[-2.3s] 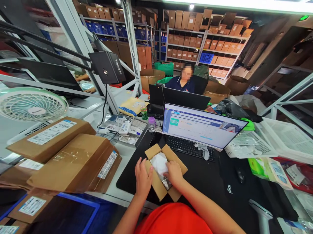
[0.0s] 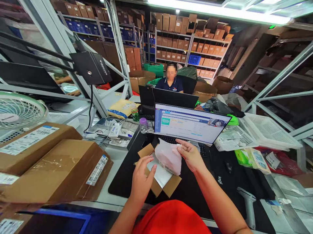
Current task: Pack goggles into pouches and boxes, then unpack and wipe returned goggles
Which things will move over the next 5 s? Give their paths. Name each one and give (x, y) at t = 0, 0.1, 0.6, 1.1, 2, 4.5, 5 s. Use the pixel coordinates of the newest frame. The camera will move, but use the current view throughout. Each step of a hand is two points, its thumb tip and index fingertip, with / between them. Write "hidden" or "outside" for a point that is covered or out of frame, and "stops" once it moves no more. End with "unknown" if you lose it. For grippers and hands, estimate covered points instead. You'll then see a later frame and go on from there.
frosted plastic zip pouch: (169, 157) (168, 161) (170, 166) (169, 160) (158, 157) (169, 180) (163, 172)
pair of white socks: hidden hidden hidden hidden hidden (169, 176) (199, 169)
left hand: (154, 166)/(154, 161) (157, 161)/(156, 154) (172, 154)/(172, 155) (153, 154)/(153, 156) (168, 167)/(166, 174) (153, 162)/(151, 165) (147, 164)/(146, 164)
right hand: (178, 149)/(176, 142) (177, 148)/(177, 144) (171, 156)/(173, 155) (186, 141)/(186, 143) (179, 168)/(172, 168) (186, 171)/(186, 171) (223, 167)/(221, 165)

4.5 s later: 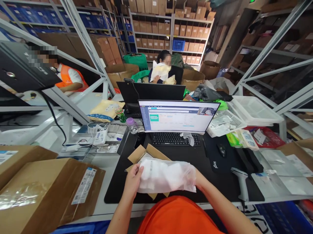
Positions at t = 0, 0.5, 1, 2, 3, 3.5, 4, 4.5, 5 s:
frosted plastic zip pouch: (165, 177) (159, 170) (151, 169) (144, 173) (144, 173) (144, 173) (144, 173) (148, 167) (144, 165)
pair of white socks: (164, 175) (193, 161) (228, 148) (162, 159) (163, 160) (164, 152) (192, 158) (200, 174) (182, 178)
left hand: (144, 165)/(143, 168) (139, 167)/(139, 167) (136, 163)/(133, 157) (162, 147)/(165, 145) (160, 153)/(157, 150) (152, 149)/(154, 146) (169, 170)/(165, 168) (170, 178)/(171, 180) (158, 185)/(161, 187)
right hand: (180, 166)/(180, 166) (216, 155)/(214, 154) (230, 146)/(229, 143) (171, 138)/(164, 136) (167, 167)/(166, 141) (177, 151)/(170, 151) (198, 161)/(198, 155) (211, 176)/(208, 171) (190, 178)/(189, 172)

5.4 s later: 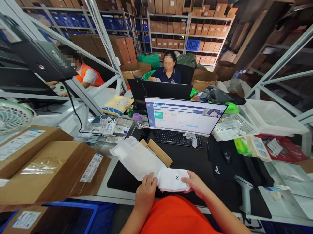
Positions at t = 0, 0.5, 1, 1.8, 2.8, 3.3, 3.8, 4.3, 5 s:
frosted plastic zip pouch: (137, 158) (130, 157) (147, 149) (151, 148) (147, 152) (145, 155) (143, 160) (150, 156) (140, 124)
pair of white socks: (174, 180) (172, 177) (170, 175) (173, 168) (177, 167) (171, 169) (168, 175) (165, 165) (136, 124)
left hand: (150, 181)/(155, 179) (142, 176)/(146, 170) (152, 173)/(156, 163) (160, 168)/(163, 159) (160, 171)/(167, 160) (160, 172)/(164, 163) (160, 178)/(165, 174) (158, 171)/(163, 170) (118, 122)/(115, 117)
right hand: (180, 180)/(179, 174) (178, 177)/(176, 172) (178, 174)/(175, 169) (177, 172)/(172, 168) (177, 167)/(173, 159) (172, 174)/(170, 162) (168, 179)/(167, 172) (168, 164)/(164, 158) (158, 125)/(146, 116)

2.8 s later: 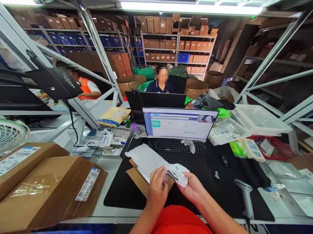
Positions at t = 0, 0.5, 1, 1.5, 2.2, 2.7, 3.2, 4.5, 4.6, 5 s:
frosted plastic zip pouch: (147, 161) (144, 164) (143, 170) (149, 165) (137, 135) (144, 151) (165, 156) (160, 161) (159, 165) (179, 162)
pair of white socks: (177, 174) (172, 177) (169, 184) (166, 172) (137, 134) (142, 160) (167, 168) hidden hidden (171, 175)
left hand: (161, 179)/(167, 168) (161, 181)/(165, 171) (161, 187)/(166, 183) (159, 180)/(164, 178) (121, 133)/(118, 129) (133, 134)/(132, 132) (148, 143)/(149, 144) (156, 148)/(160, 151) (156, 149)/(159, 149) (157, 167)/(152, 176)
right hand: (177, 174)/(173, 167) (173, 182)/(170, 170) (170, 187)/(167, 180) (168, 172)/(164, 166) (157, 134)/(146, 126) (166, 137)/(154, 133) (173, 135)/(172, 137) (165, 156)/(162, 147) (163, 149)/(164, 153) (191, 129)/(195, 138)

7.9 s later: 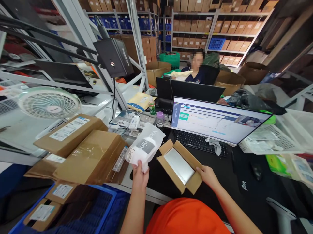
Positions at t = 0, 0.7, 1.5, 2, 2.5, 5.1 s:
small brown cardboard box: (180, 167) (211, 170) (223, 181) (231, 174) (235, 189) (145, 165)
frosted plastic zip pouch: (145, 147) (161, 157) stops
pair of white socks: (143, 150) (160, 161) stops
silver goggles retail box: (179, 165) (207, 170) (208, 172) hidden hidden (228, 174)
left hand: (141, 158)/(139, 158) (168, 182)/(162, 175) (201, 184)/(199, 185) (193, 172)/(189, 161) (189, 188)/(185, 167) unknown
right hand: (197, 167)/(196, 172) (228, 174)/(225, 169) (213, 190)/(204, 165) (214, 170)/(214, 162) (219, 183)/(215, 190) (213, 183)/(218, 169)

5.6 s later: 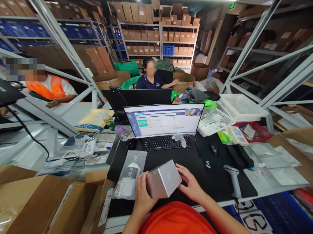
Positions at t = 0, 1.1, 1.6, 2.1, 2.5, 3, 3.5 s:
silver goggles retail box: (164, 180) (163, 197) (166, 189) (165, 189) (169, 182) (172, 181) (170, 186)
left hand: (158, 190)/(147, 172) (140, 206)/(149, 183) (152, 210)/(146, 180) (151, 207)/(148, 181) (155, 198)/(154, 177) (158, 194)/(159, 175) (157, 199)/(154, 180)
right hand: (177, 185)/(174, 171) (187, 202)/(176, 174) (184, 179)/(183, 186) (180, 179)/(184, 184) (185, 174)/(189, 177) (190, 175)/(193, 179) (189, 177)/(191, 180)

